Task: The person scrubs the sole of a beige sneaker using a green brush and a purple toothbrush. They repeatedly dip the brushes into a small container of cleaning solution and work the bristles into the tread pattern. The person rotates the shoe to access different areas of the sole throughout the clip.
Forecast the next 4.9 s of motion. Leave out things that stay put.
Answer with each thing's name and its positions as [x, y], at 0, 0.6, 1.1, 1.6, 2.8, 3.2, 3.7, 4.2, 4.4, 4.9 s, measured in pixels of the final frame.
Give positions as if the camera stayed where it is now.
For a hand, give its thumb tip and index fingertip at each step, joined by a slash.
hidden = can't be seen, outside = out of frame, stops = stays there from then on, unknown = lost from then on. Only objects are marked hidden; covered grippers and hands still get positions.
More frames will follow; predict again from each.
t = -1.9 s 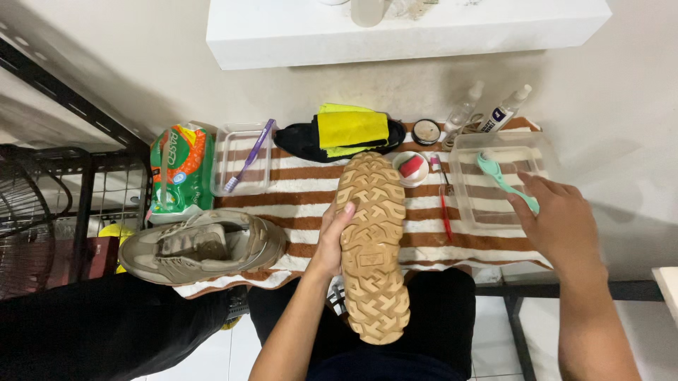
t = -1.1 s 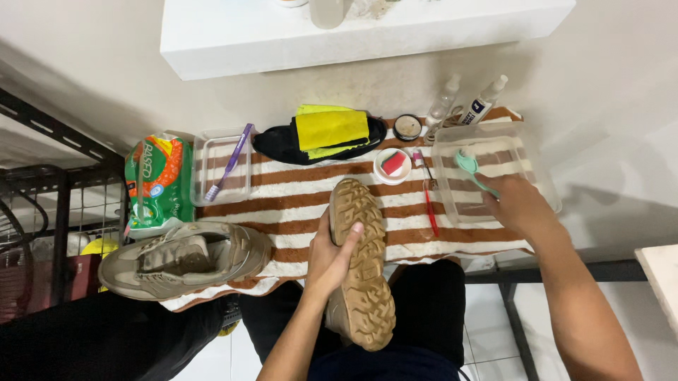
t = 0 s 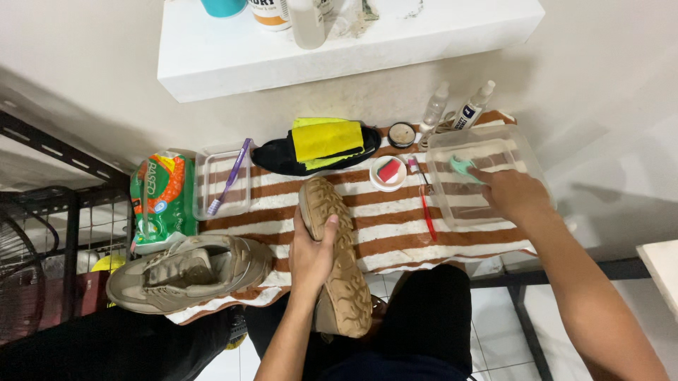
small red plastic piece: hidden hidden hidden hidden hidden hidden hidden [385, 121] [402, 155] [404, 152]
right hand: [488, 187]/[472, 173] [489, 185]/[469, 169] [491, 186]/[470, 165] [491, 188]/[471, 168] [353, 116]/[365, 110] [374, 110]/[367, 115] [376, 135]/[375, 126] [393, 123]/[395, 120] [412, 150]/[409, 149] [406, 149]/[409, 149]

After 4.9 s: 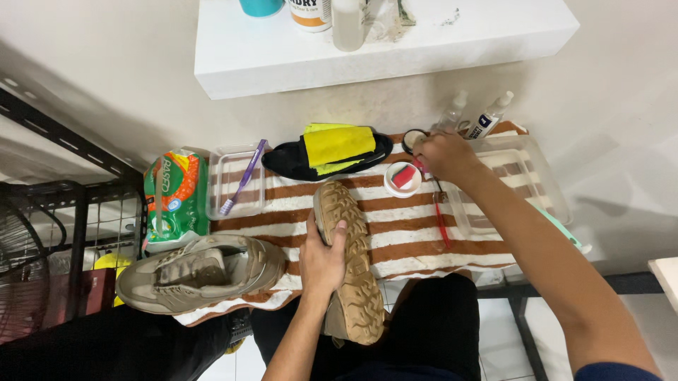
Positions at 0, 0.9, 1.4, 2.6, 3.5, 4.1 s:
mint green long-handled brush: [540, 210] [529, 199] [532, 200] [554, 215] [406, 275] [399, 272]
left hand: [346, 221]/[319, 210] [348, 222]/[319, 211] [349, 222]/[320, 210] [332, 243]/[327, 202] [324, 199]/[332, 194] [319, 205]/[333, 205]
right hand: [419, 158]/[422, 158] [515, 198]/[504, 177] [506, 197]/[484, 176] [536, 200]/[521, 173] [378, 267]/[356, 235] [376, 248]/[364, 222]

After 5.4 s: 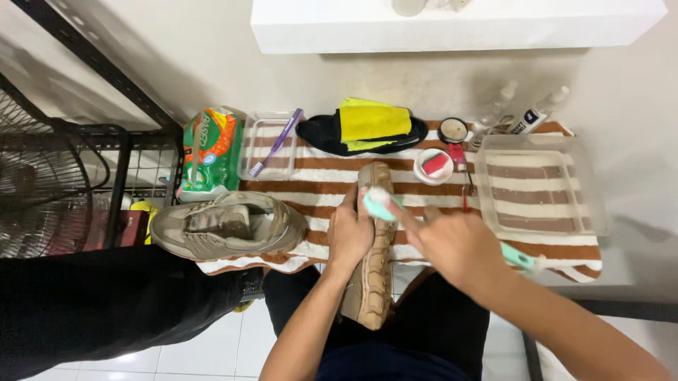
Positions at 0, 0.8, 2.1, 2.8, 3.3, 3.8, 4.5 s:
mint green long-handled brush: [445, 230] [458, 213] [451, 217] [455, 207] [456, 216] [456, 204] [450, 210]
left hand: [367, 188]/[363, 183] [382, 189]/[371, 183] [368, 186]/[367, 180] [369, 183]/[367, 178] [367, 183]/[366, 180] [375, 186]/[370, 179] [371, 188]/[368, 182]
right hand: [409, 235]/[389, 208] [430, 205]/[411, 180] [423, 219]/[403, 205] [427, 210]/[406, 193] [422, 225]/[402, 208] [424, 212]/[401, 202] [420, 225]/[395, 212]

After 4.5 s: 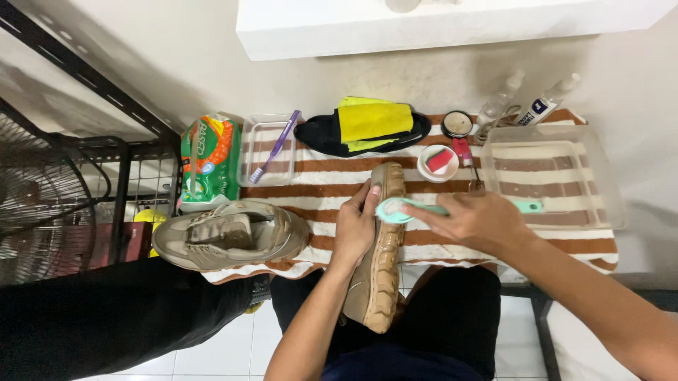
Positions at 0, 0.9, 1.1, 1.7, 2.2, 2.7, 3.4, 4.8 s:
beige sneaker with tan sole: [380, 249] [380, 248] [382, 247] [380, 247] [379, 249] [387, 248] [368, 231] [363, 214]
mint green long-handled brush: [460, 208] [466, 199] [475, 186] [465, 206] [538, 176] [584, 196] [625, 202] [429, 258]
left hand: [376, 187]/[373, 180] [376, 187]/[373, 178] [379, 186]/[375, 177] [374, 184]/[373, 178] [374, 189]/[370, 190] [388, 201]/[376, 211] [372, 189]/[377, 195] [338, 157]/[358, 174]
right hand: [428, 224]/[402, 212] [431, 211]/[416, 196] [443, 199]/[418, 181] [437, 218]/[421, 206] [508, 168]/[502, 134] [545, 178]/[531, 162] [588, 175]/[578, 151] [412, 260]/[392, 241]

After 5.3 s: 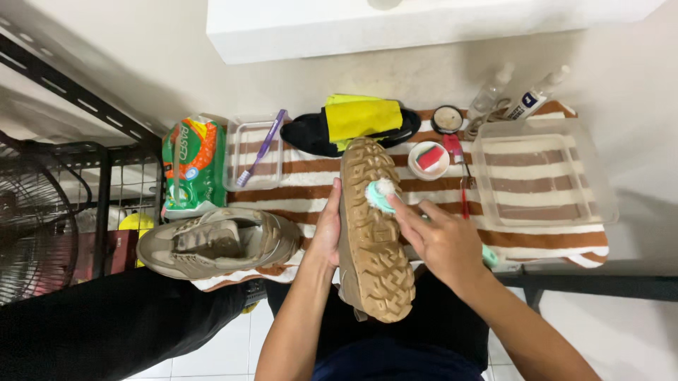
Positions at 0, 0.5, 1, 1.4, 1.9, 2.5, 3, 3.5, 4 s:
beige sneaker with tan sole: [373, 230] [368, 224] [368, 230] [365, 231] [361, 228] [368, 233] [372, 241] stops
mint green long-handled brush: [432, 225] [443, 241] [451, 239] [441, 244] [441, 251] [438, 244] [445, 237] [530, 205] [577, 200]
left hand: [344, 175]/[376, 181] [334, 179]/[362, 182] [335, 185]/[364, 194] [325, 192]/[361, 189] [316, 194]/[356, 188] [334, 187]/[366, 190] [343, 185]/[376, 194] [359, 202]/[374, 217] [393, 221]/[343, 199]
right hand: [399, 222]/[393, 211] [407, 233]/[391, 214] [413, 232]/[401, 207] [402, 238]/[394, 208] [406, 246]/[393, 221] [404, 239]/[388, 216] [410, 226]/[394, 206] [483, 182]/[490, 180] [488, 179]/[492, 177]

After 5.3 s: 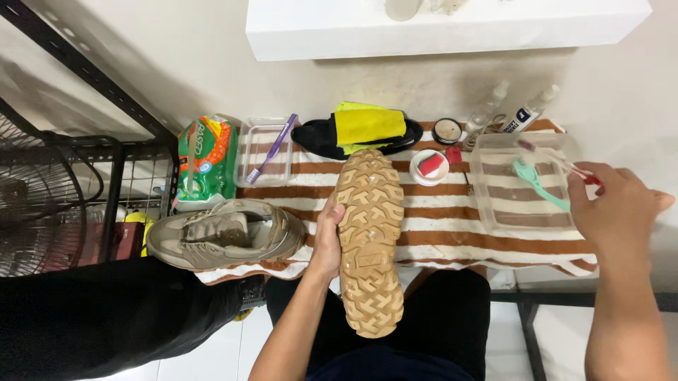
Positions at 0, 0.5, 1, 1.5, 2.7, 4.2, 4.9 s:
beige sneaker with tan sole: [370, 242] [385, 255] [387, 256] [386, 251] [390, 246] [392, 262] [397, 264]
red-handled toothbrush with purple bristles: [565, 165] [435, 196] [425, 195] [423, 189] [429, 199] [428, 202] [423, 216]
left hand: [340, 206]/[353, 186] [361, 217]/[367, 189] [362, 211]/[371, 189] [361, 206]/[376, 189] [360, 199]/[369, 183] [363, 208]/[375, 194] [370, 211]/[382, 197]
right hand: [577, 176]/[573, 171] [437, 187]/[431, 192] [423, 192]/[426, 194] [423, 180]/[426, 190] [435, 195]/[435, 202] [435, 195]/[440, 205] [426, 206]/[429, 217]

